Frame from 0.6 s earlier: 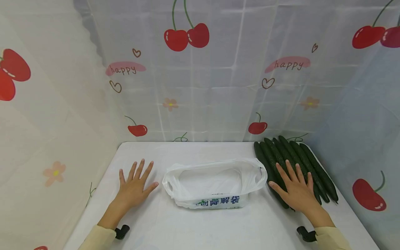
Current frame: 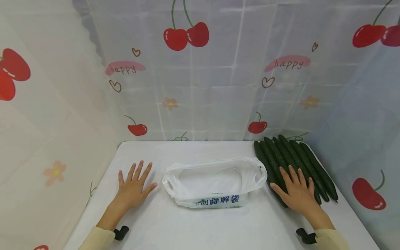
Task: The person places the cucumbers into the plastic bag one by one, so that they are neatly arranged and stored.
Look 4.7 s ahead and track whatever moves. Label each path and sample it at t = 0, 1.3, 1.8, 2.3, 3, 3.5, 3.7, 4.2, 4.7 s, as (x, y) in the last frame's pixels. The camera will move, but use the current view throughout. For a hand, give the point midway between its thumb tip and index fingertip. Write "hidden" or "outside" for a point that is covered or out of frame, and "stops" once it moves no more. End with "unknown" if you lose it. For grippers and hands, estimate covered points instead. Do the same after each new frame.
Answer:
green cucumber: (269, 172) (269, 172) (273, 167) (278, 164) (280, 159) (274, 160) (270, 161) (255, 165) (237, 176)
left hand: (156, 174) (169, 172) stops
right hand: (278, 176) (275, 184) (283, 177) (290, 173) (297, 172) (293, 172) (290, 173) (278, 175) (260, 180)

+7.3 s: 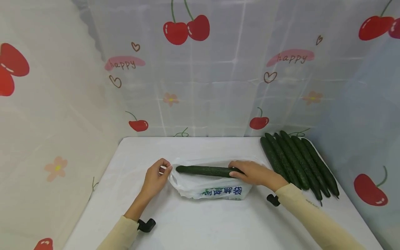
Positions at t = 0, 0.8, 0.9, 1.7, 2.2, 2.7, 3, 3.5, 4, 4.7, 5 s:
green cucumber: (277, 167) (277, 167) (277, 167) (277, 167) (277, 167) (277, 167) (278, 169) (274, 171) (274, 171) (281, 165) (286, 163)
right hand: (232, 172) (240, 167) (240, 169) (245, 173) (285, 159) (283, 170) (279, 172) (275, 173) (275, 172) (285, 168) (292, 168)

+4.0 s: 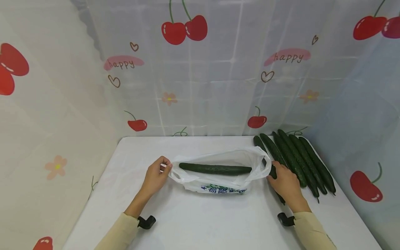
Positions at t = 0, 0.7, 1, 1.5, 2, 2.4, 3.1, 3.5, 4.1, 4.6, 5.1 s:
green cucumber: (271, 168) (277, 162) (282, 161) (289, 151) (279, 151) (257, 160) (224, 170) (212, 168) (210, 163) (212, 159) (214, 161)
right hand: (273, 170) (282, 166) (289, 166) (301, 163) (294, 164) (275, 170) (243, 174) (226, 169) (226, 161) (226, 158) (229, 162)

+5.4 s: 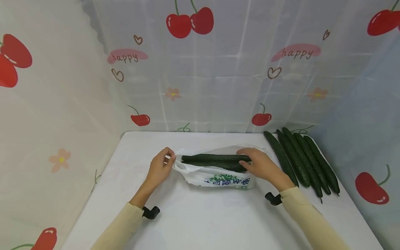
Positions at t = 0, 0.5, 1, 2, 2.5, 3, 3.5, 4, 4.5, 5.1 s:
green cucumber: (285, 162) (285, 162) (285, 163) (283, 164) (284, 164) (286, 162) (290, 157) (295, 156) (290, 151) (276, 150)
right hand: (241, 158) (273, 152) (291, 166) (286, 169) (286, 169) (290, 165) (298, 165) (303, 166) (302, 163) (292, 161)

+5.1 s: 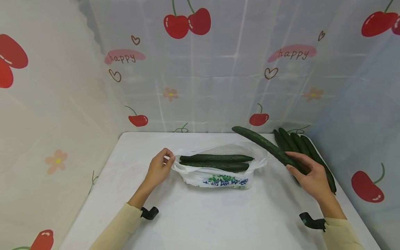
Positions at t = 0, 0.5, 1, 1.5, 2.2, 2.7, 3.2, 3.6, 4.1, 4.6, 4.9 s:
green cucumber: (274, 149) (256, 155) (232, 162) (218, 166) (219, 168) (224, 168) (218, 167) (219, 166) (224, 165) (229, 164) hidden
right hand: (289, 161) (274, 164) (254, 165) (238, 164) (238, 167) (230, 164) (234, 166) (241, 172) (248, 171) (255, 164) (256, 162)

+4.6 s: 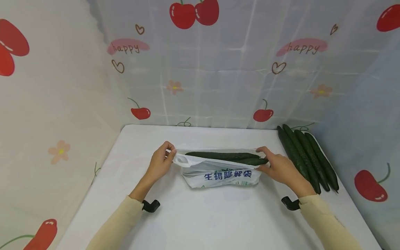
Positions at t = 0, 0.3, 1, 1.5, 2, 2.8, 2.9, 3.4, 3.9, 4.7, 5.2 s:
white plastic bag: (221, 170) (221, 169) (221, 172) (224, 175) (226, 176) (228, 174) stops
green cucumber: (233, 160) hidden hidden hidden (232, 171) stops
green cucumber: (294, 153) (294, 153) (294, 153) (294, 153) (294, 153) (294, 153) (294, 153) (293, 153) (286, 154) (289, 153) (292, 151)
right hand: (259, 161) (259, 159) (257, 165) (262, 175) (261, 180) (291, 156) (298, 156) (301, 163) (293, 162) (299, 161) (306, 161)

